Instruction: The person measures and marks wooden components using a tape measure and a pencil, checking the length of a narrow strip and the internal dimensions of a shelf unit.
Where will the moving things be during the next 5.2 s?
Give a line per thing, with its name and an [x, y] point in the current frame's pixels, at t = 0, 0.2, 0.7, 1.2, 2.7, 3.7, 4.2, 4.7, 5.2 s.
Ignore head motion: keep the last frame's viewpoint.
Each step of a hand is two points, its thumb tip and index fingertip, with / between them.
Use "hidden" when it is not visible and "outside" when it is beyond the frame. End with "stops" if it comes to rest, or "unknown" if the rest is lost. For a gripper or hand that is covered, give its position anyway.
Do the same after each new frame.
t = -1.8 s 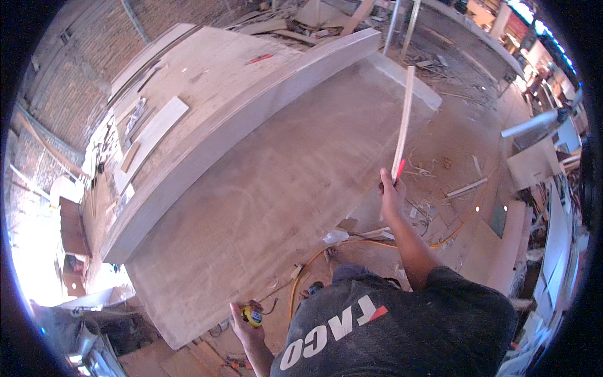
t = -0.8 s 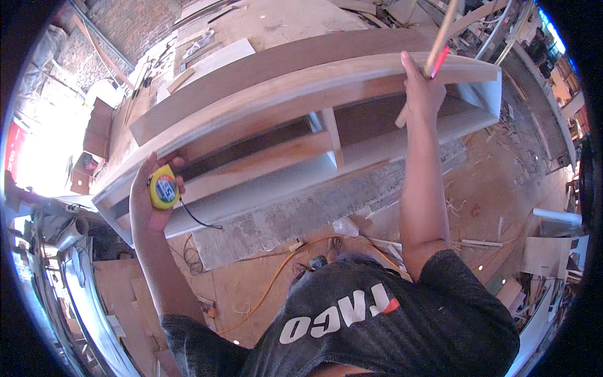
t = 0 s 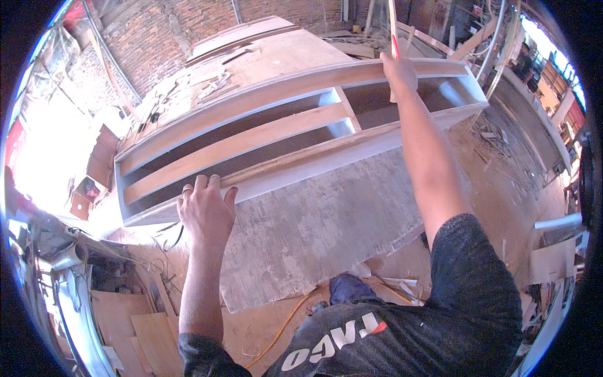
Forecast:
long wooden shelf unit: [297, 137] [294, 119] [303, 103] [284, 108] [261, 165] [250, 168] [244, 175] [250, 198] [345, 128]
yellow tape measure: hidden hidden hidden hidden [131, 208] [172, 275] [171, 285] [145, 340] [70, 248]
red marking pen: [396, 47] [391, 45] [385, 105] [394, 105] [392, 212] [248, 176] [254, 188] [281, 233] [406, 99]
narrow wooden strip: [393, 33] [383, 23] [338, 76] [350, 58] [357, 215] [357, 215] [357, 215] [357, 215] hidden
left hand: [234, 193]/[215, 182] [229, 181]/[213, 175] [224, 169]/[210, 160] [227, 168]/[213, 167] [142, 209]/[138, 200] [169, 261]/[170, 258] [178, 276]/[172, 272] [155, 324]/[144, 317] [130, 244]/[116, 238]
right hand: [382, 54]/[397, 66] [378, 53]/[394, 63] [374, 115]/[387, 114] [382, 122]/[387, 109] [382, 214]/[382, 219] [222, 198]/[239, 164] [225, 212]/[247, 184] [252, 258]/[268, 229] [377, 107]/[373, 108]

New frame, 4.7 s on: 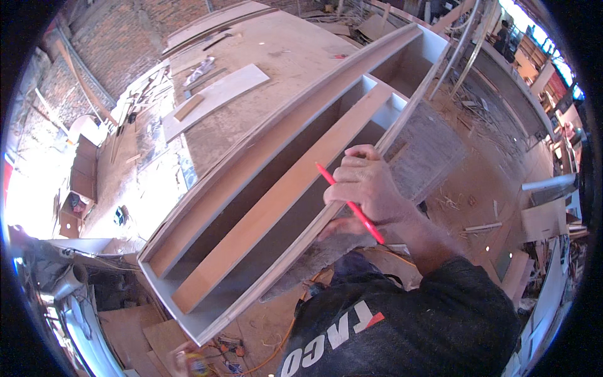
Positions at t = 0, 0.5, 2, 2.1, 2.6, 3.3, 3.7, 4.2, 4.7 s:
long wooden shelf unit: [301, 174] [379, 101] stops
yellow tape measure: [198, 365] [83, 285] [148, 246] [148, 246] [156, 234] [342, 95] [372, 81] [325, 52] [323, 62]
red marking pen: [351, 203] [442, 78] [429, 77] [429, 77] [431, 77] [406, 52] [382, 56] [399, 86] [402, 83]
left hand: [205, 342]/[188, 338] [154, 257]/[135, 255] [148, 224]/[136, 218] [148, 224]/[136, 218] [152, 216]/[140, 210] [348, 105]/[340, 79] [384, 96]/[376, 57] [328, 67]/[320, 65] [335, 68]/[324, 65]
right hand: [324, 235]/[336, 202] [419, 82]/[411, 83] [412, 95]/[413, 95] [412, 95]/[413, 95] [413, 94]/[415, 95] [400, 70]/[389, 69] [383, 89]/[379, 78] [411, 98]/[410, 99] [409, 92]/[409, 94]

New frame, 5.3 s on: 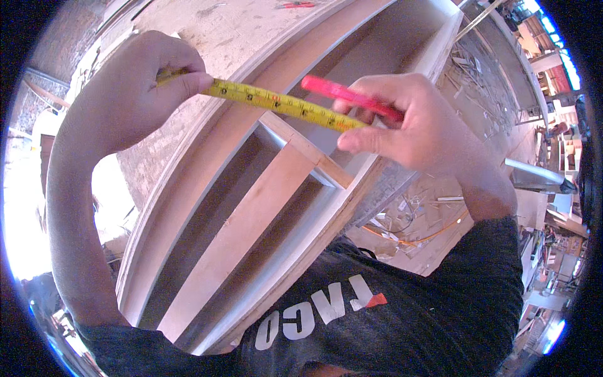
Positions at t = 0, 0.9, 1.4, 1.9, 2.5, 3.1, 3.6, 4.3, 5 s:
yellow tape measure: [170, 77] [235, 137] [92, 243] [227, 291] [285, 298] [288, 250] stops
red marking pen: [353, 98] [395, 133] [508, 144] [341, 191] [380, 203] [398, 237] [363, 222] [337, 176] [338, 172]
narrow wooden strip: hidden hidden hidden hidden [340, 210] [358, 227] [345, 238] [326, 267] [278, 288]
left hand: [194, 79]/[180, 79] [260, 139]/[238, 119] [118, 226]/[106, 216] outside [291, 294]/[285, 287] [288, 244]/[285, 240] [344, 252]/[333, 241] [301, 297]/[293, 292] [229, 371]/[216, 366]
right hand: [340, 141]/[343, 121] [369, 168]/[377, 159] [495, 108]/[469, 106] [348, 189]/[341, 177] [380, 207]/[383, 201] [395, 242]/[400, 235] [368, 228]/[368, 220] [349, 178]/[342, 173] [350, 174]/[342, 165]

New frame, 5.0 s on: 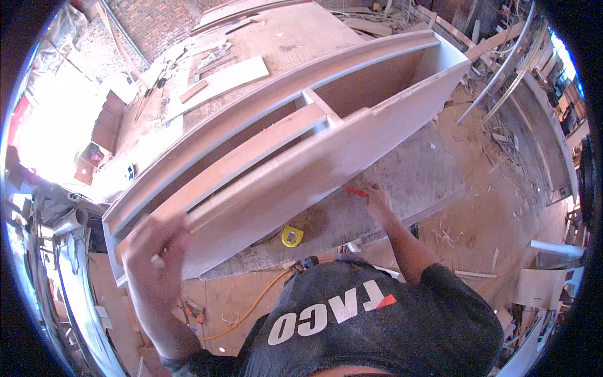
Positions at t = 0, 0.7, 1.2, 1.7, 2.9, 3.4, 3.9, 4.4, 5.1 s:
red marking pen: [357, 192] [384, 212] [394, 210] [379, 230] [410, 206] [355, 111] [304, 113] [303, 115] [328, 49]
narrow wooden strip: [273, 163] [263, 112] [269, 97] [291, 86] [289, 88] [287, 100] [292, 90] [283, 86] [271, 110]
left hand: [185, 234]/[180, 220] [219, 101]/[217, 102] [250, 79]/[222, 77] [280, 76]/[259, 61] [275, 75]/[253, 68] [281, 60]/[264, 68] [279, 61]/[271, 55] [266, 61]/[245, 52] [260, 65]/[241, 48]
right hand: [367, 196]/[361, 187] [391, 217]/[389, 211] [401, 216]/[400, 210] [383, 237]/[383, 231] [408, 212]/[411, 207] [356, 111]/[354, 101] [316, 121]/[318, 105] [321, 124]/[319, 111] [312, 63]/[315, 64]

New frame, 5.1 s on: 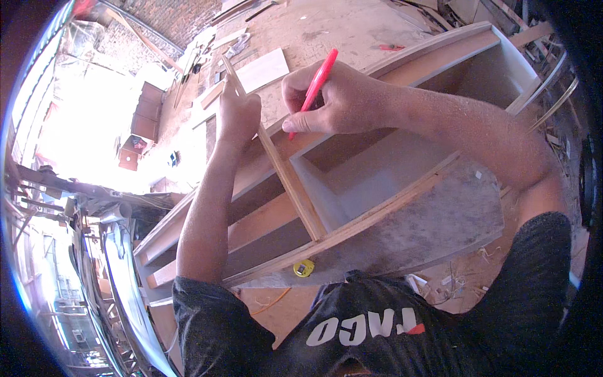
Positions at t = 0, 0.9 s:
red marking pen: [315, 90] [293, 94]
narrow wooden strip: [271, 151] [260, 157]
right hand: [287, 123]/[296, 119] [280, 128]/[276, 123]

